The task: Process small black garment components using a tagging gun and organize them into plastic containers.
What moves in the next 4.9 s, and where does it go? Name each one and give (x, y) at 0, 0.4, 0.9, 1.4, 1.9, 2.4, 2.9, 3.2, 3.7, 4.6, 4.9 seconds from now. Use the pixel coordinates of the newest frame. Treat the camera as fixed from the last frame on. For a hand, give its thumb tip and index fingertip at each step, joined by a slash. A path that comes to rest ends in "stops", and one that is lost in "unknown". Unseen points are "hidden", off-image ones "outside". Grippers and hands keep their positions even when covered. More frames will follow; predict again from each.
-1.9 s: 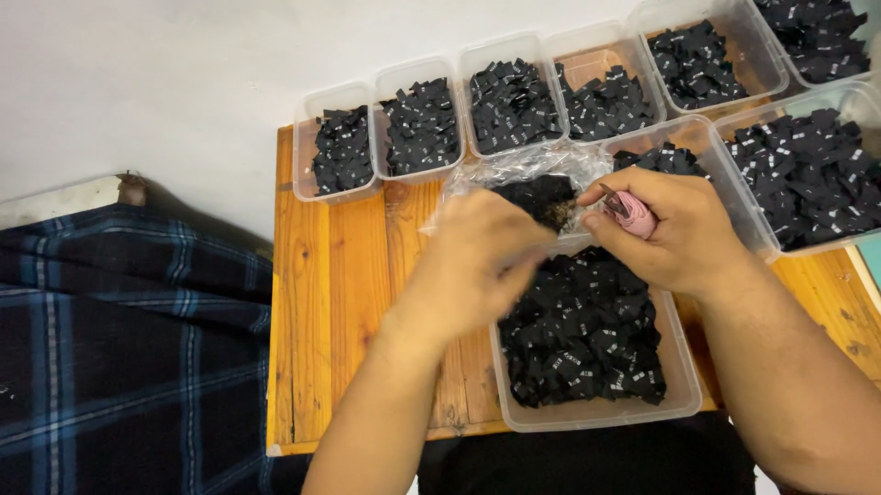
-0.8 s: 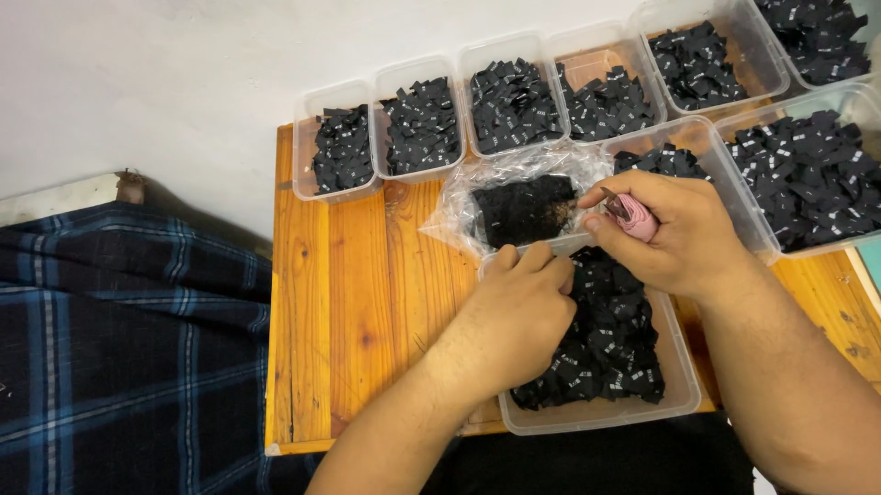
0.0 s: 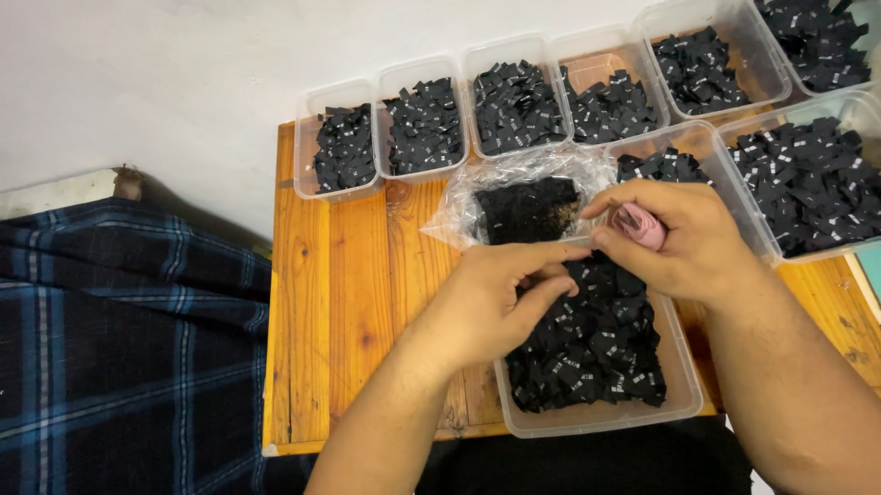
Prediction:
pink-handled thread snips: (639, 226) (636, 248) (637, 245) (635, 245) (648, 227) (681, 202) outside (857, 60) (699, 187) (651, 251) (642, 268)
small black fabric label: (567, 282) (572, 270) (575, 258) (573, 249) (585, 243) (601, 210) hidden hidden hidden hidden hidden
left hand: (569, 285)/(590, 251) (558, 271)/(547, 263) (554, 253)/(559, 242) (564, 258)/(558, 249) (565, 257)/(572, 253) (577, 267)/(578, 254) (601, 326)/(607, 297) (594, 315)/(601, 286) (560, 278)/(581, 269) (567, 271)/(579, 268) (584, 289)/(582, 276)
right hand: (594, 231)/(589, 217) (588, 268)/(578, 246) (587, 251)/(593, 252) (583, 247)/(588, 241) (596, 241)/(588, 229) (627, 207)/(630, 211) (880, 47)/(878, 68) (861, 54)/(866, 85) (657, 202)/(634, 177) (601, 281)/(597, 254) (596, 290)/(597, 276)

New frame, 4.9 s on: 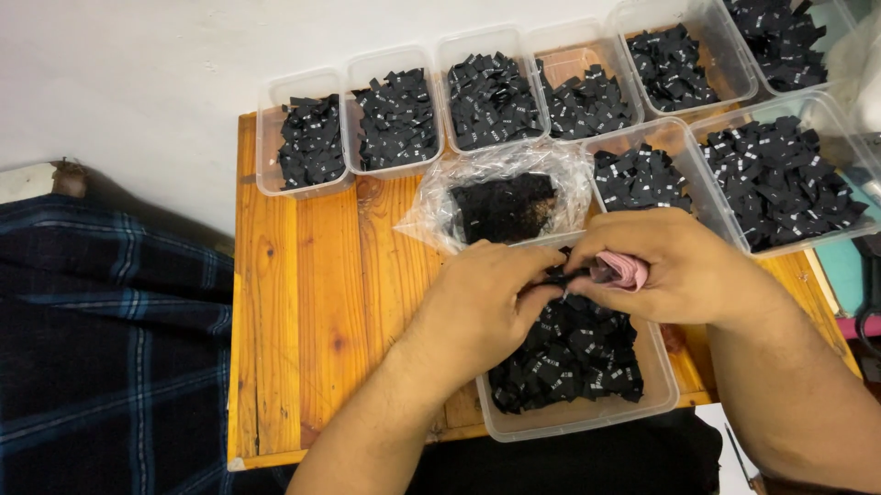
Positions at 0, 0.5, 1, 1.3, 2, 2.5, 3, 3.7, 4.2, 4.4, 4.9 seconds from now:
pink-handled thread snips: (617, 271) (628, 277) (653, 203) (639, 221) (587, 237) (570, 245) (570, 246) (608, 238) (611, 232) (657, 144) (649, 102)
small black fabric label: (559, 279) (567, 286) (590, 224) (575, 245) (537, 243) (543, 244) (542, 244) (532, 236) (548, 241) (607, 152) hidden
left hand: (561, 292)/(558, 278) (547, 293)/(564, 251) (555, 297)/(560, 265) (546, 262)/(557, 245) (539, 254)/(541, 240) (536, 242)/(537, 237) (535, 246)/(537, 242) (530, 243)/(533, 227) (534, 245)/(524, 207) (538, 258)/(545, 239) (542, 298)/(545, 293)
right hand: (572, 293)/(573, 279) (576, 313)/(571, 274) (602, 220)/(605, 223) (589, 249)/(591, 251) (582, 243)/(564, 247) (569, 242)/(564, 253) (567, 243)/(564, 253) (563, 250)/(563, 235) (561, 241)/(558, 238) (616, 157)/(632, 176) (630, 116)/(641, 130)

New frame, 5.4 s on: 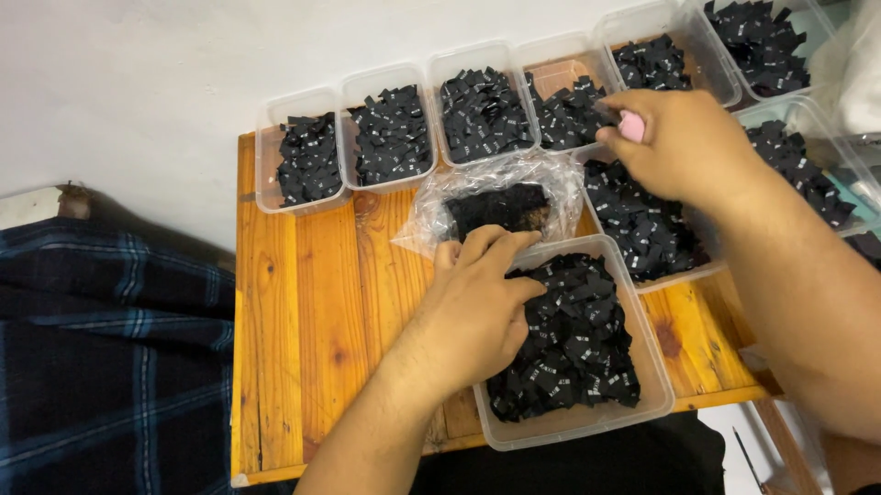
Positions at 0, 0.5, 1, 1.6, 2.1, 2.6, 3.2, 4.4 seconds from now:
pink-handled thread snips: (628, 124) (610, 232) (603, 248) (579, 266) (586, 242) (597, 267) (598, 275) (604, 270)
small black fabric label: hidden hidden hidden hidden (533, 267) (536, 295) (542, 295) (545, 292)
left hand: (515, 312)/(539, 293) (509, 310)/(522, 304) (495, 297)/(503, 302) (530, 283)/(536, 286) (535, 285)/(525, 249) (542, 302)/(529, 258) (541, 303)/(524, 253) (537, 296)/(526, 257)
right hand: (605, 135)/(605, 103) (585, 252)/(569, 241) (586, 261)/(565, 255) (550, 288)/(547, 277) (545, 262)/(558, 273) (550, 293)/(546, 283) (551, 299)/(549, 288) (559, 288)/(559, 283)

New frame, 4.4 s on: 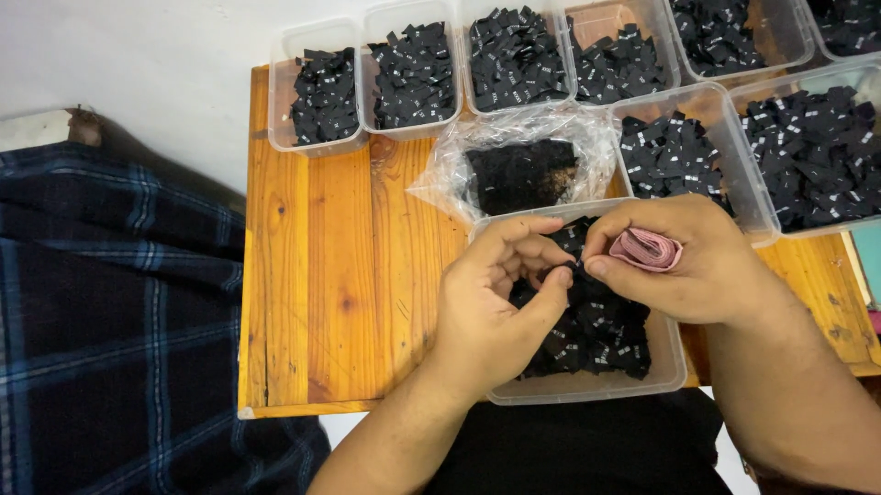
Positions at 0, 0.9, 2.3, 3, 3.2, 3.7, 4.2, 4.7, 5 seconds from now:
pink-handled thread snips: (644, 249) (595, 295) (650, 274) (729, 203) (753, 177) (727, 188) (709, 243) (664, 275) (665, 322)
small black fabric label: (575, 268) (551, 270) (575, 272) (638, 219) hidden hidden hidden hidden hidden
left hand: (567, 272)/(561, 228) (550, 275)/(531, 227) (566, 286)/(558, 244) (562, 286)/(571, 266) (546, 301)/(571, 290) (522, 291)/(537, 309) (573, 280)/(576, 280) (588, 287)/(594, 276) (579, 279)/(571, 253)
right hand: (590, 265)/(591, 259) (594, 301)/(599, 321) (597, 287)/(600, 268) (667, 208)/(669, 226) (712, 169)/(721, 199) (685, 188)/(677, 171) (645, 257)/(640, 240) (604, 284)/(605, 276) (600, 284)/(602, 281)

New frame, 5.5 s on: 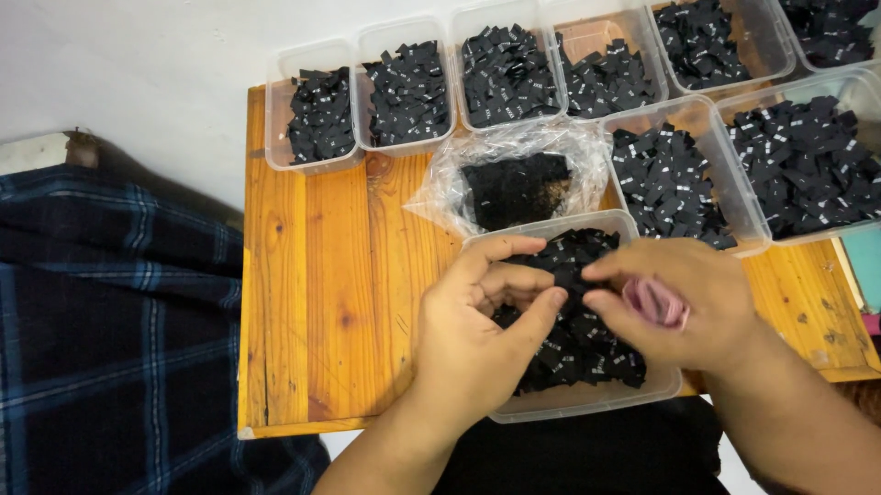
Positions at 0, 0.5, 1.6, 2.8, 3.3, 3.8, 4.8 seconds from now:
pink-handled thread snips: (655, 301) (700, 230) (667, 264) (678, 238) (640, 261) (655, 242) (683, 237)
small black fabric label: (573, 285) (627, 229) hidden hidden hidden hidden hidden
small black fabric label: hidden hidden (549, 273) (605, 226) (578, 267) (521, 237) (395, 119)
left hand: (560, 293)/(542, 248) (536, 280)/(553, 262) (545, 284)/(554, 255) (502, 281)/(520, 272) (563, 274)/(567, 230) (514, 244)/(516, 228) (397, 133)/(399, 112)
right hand: (584, 303)/(588, 278) (646, 227)/(649, 225) (609, 273)/(603, 257) (624, 243)/(626, 248) (594, 273)/(593, 276) (603, 251)/(596, 245) (630, 224)/(626, 218)

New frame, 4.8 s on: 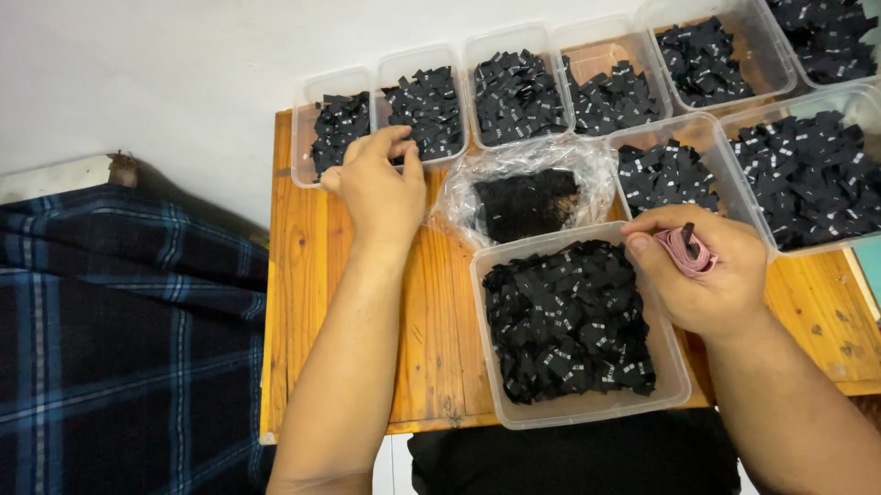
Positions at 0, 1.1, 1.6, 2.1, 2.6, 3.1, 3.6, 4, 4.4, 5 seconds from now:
pink-handled thread snips: (686, 249) (677, 253) (658, 270) (644, 281) (646, 279) (666, 255) (675, 248) (669, 247) (665, 252) (641, 274)
small black fabric label: hidden hidden hidden (581, 292) (581, 277) (495, 195) (403, 147) hidden hidden hidden
left hand: (410, 152)/(413, 132) (515, 298)/(526, 318) (556, 275)/(548, 296) (574, 281)/(569, 300) (560, 277)/(579, 263) (489, 203)/(490, 179) (400, 154)/(409, 136) (517, 252)/(526, 256) (512, 285)/(516, 305) (558, 294)/(580, 269)
right hand: (633, 236)/(629, 231) (626, 239)/(625, 228) (606, 269)/(602, 253) (591, 300)/(594, 299) (593, 291)/(603, 301) (611, 268)/(599, 240) (619, 258)/(602, 235) (614, 255)/(602, 233) (611, 258)/(599, 237) (592, 290)/(585, 274)

